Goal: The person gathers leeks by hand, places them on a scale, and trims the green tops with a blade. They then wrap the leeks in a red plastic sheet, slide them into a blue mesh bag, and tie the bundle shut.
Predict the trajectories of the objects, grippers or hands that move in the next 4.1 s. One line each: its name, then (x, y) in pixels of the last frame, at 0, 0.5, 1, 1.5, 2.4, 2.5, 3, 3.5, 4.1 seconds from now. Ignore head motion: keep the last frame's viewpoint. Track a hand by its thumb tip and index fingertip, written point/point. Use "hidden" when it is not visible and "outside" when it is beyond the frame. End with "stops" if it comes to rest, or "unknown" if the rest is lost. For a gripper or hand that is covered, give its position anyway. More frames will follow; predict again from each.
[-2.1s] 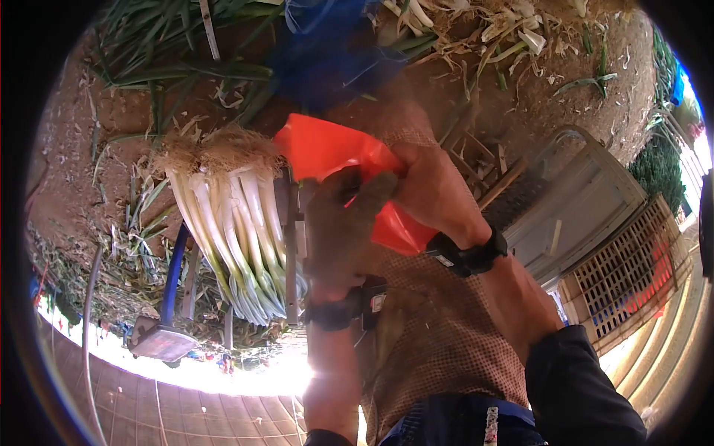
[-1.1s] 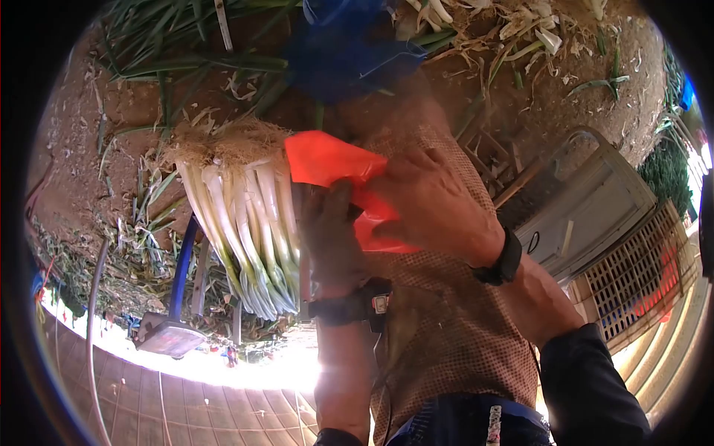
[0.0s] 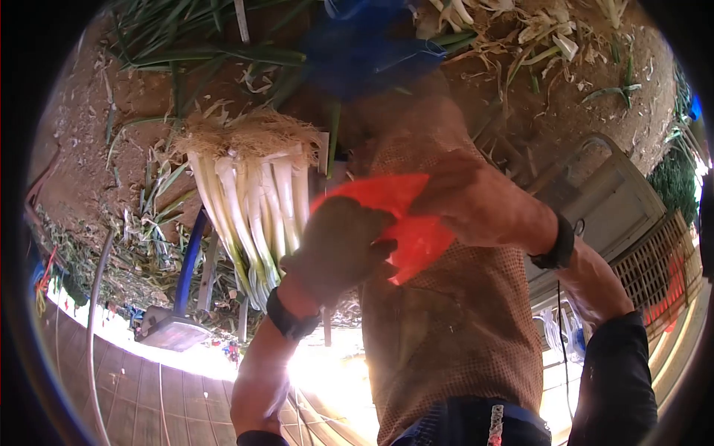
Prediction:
red plastic bag: (390, 214) (371, 250) (244, 163) (253, 145) (259, 150) (260, 148) (249, 148) (250, 156) (242, 152)
left hand: (388, 247)/(388, 221) (286, 261)/(289, 255) (176, 160)/(171, 144) (204, 148)/(207, 141) (210, 182)/(217, 169) (202, 178)/(210, 167) (201, 178)/(210, 188) (201, 198)/(201, 198) (214, 222)/(215, 217)
right hand: (441, 213)/(423, 209) (428, 196)/(412, 193) (289, 122)/(291, 112) (286, 132)/(275, 125) (301, 176)/(291, 165) (302, 170)/(295, 168) (301, 178)/(301, 176) (304, 190)/(304, 185) (383, 41)/(386, 30)

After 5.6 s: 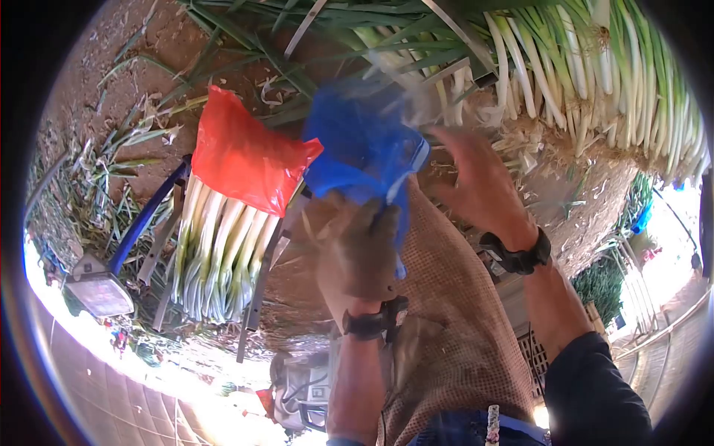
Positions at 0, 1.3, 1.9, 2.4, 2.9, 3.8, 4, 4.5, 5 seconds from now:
blue mesh bag: (363, 151) (333, 29) (366, 67) (344, 43) (242, 78) (277, 189) (240, 183) (218, 194) (224, 191)
left hand: (389, 215)/(386, 209) (236, 159)/(185, 139) (379, 167)/(381, 160) (332, 158)/(335, 151) (322, 161)/(325, 155) (289, 262)/(291, 255) (243, 284)/(244, 270) (210, 293)/(220, 295) (181, 301)/(190, 292)
right hand: (433, 176)/(427, 147) (416, 92)/(407, 67) outside (292, 38)/(289, 34) (218, 104)/(229, 98) (177, 249)/(174, 248) (201, 280)/(201, 272) (208, 299)/(185, 288) (191, 267)/(198, 268)

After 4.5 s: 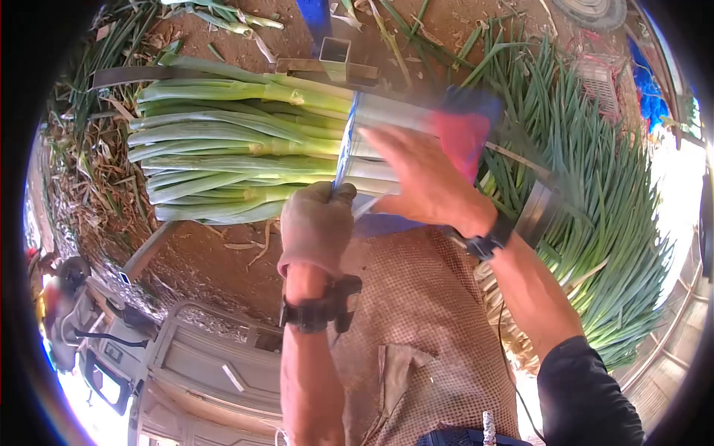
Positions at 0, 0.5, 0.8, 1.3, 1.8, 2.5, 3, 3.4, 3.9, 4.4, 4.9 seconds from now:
red plastic bag: (460, 139) (460, 139) (418, 140) (491, 162) (579, 199) (481, 251) (471, 246) (460, 239) (460, 238) (468, 239) (473, 245)
bunch of trimmed leeks: (296, 145) (296, 145) (295, 155) (277, 173) (292, 176) (343, 290) (344, 305) (346, 308) (346, 309) (350, 309) (334, 305)
blue mesh bag: (407, 139) (404, 144) (381, 127) (337, 119) (573, 211) (463, 233) (451, 235) (443, 235) (444, 233) (449, 232) (443, 240)
left hand: (347, 190)/(345, 203) (325, 143)/(326, 150) (255, 243)/(262, 241) (232, 224)/(237, 222) (240, 268)/(246, 263) (372, 344)/(371, 341) (327, 360)/(321, 360) (378, 285)/(374, 284) (434, 211)/(433, 211) (427, 257)/(424, 254) (412, 272)/(412, 276)
right hand: (370, 199)/(363, 150) (350, 137)/(348, 147) (353, 119)/(357, 137) (337, 119)/(328, 132) (560, 240)/(537, 234) (448, 276)/(440, 271) (437, 293)/(436, 287) (434, 293)/(432, 288) (436, 294)/(436, 288) (460, 278)/(453, 275) (434, 286)/(436, 275)

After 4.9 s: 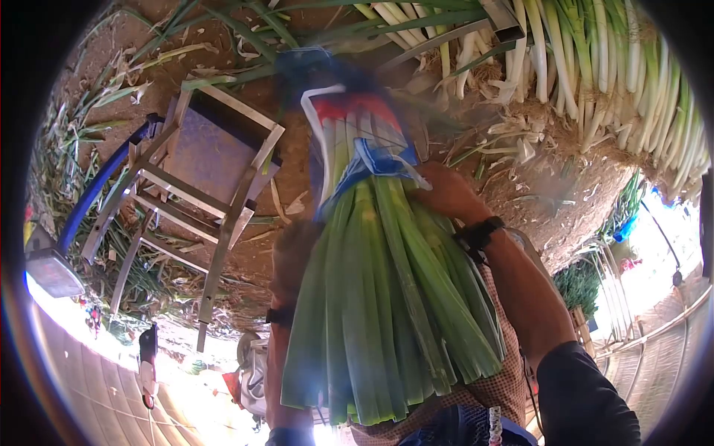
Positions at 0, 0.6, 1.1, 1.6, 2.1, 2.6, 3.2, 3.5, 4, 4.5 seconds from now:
red plastic bag: (353, 111) (355, 120) (288, 215) (230, 324) (240, 297) (226, 381) hidden hidden hidden hidden
bunch of trimmed leeks: (379, 251) (392, 279) outside (347, 368) (355, 329) (406, 425) outside hidden hidden hidden
blue mesh bag: (351, 128) (377, 198) outside (304, 352) (327, 317) (401, 422) outside hidden hidden hidden
left hand: (313, 227)/(321, 229) (295, 335)/(304, 330) outside outside (358, 444)/(367, 426) (353, 425)/(347, 370) outside outside unknown
right hand: (414, 188)/(412, 165) (491, 279)/(478, 286) (548, 434)/(536, 438) unknown

